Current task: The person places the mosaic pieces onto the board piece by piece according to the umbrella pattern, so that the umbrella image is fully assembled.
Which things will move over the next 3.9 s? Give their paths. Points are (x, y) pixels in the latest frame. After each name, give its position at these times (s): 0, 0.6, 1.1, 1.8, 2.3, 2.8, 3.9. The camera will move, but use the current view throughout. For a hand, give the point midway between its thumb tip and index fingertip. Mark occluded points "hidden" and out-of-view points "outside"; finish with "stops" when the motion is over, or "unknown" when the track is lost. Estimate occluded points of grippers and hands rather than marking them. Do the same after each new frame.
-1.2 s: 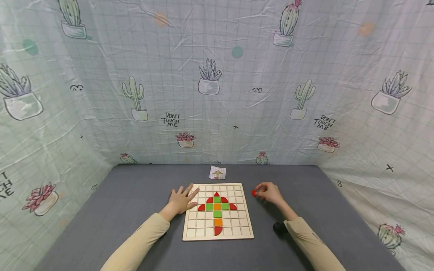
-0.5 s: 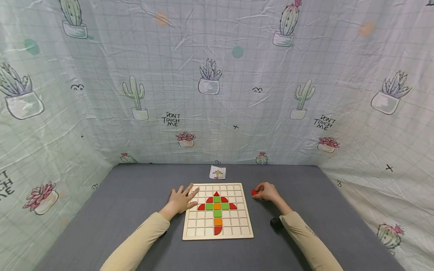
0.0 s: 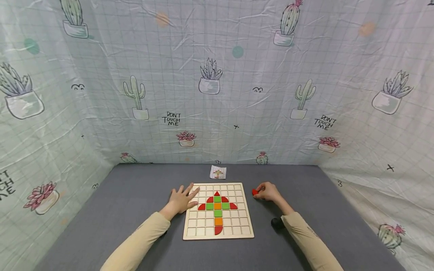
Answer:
red quarter-circle mosaic piece: (255, 193) (252, 194) (243, 199) (228, 214) (217, 224) (210, 228) (210, 230)
right hand: (255, 196) (252, 196) (243, 202) (228, 218) (217, 230) (211, 232) (210, 233)

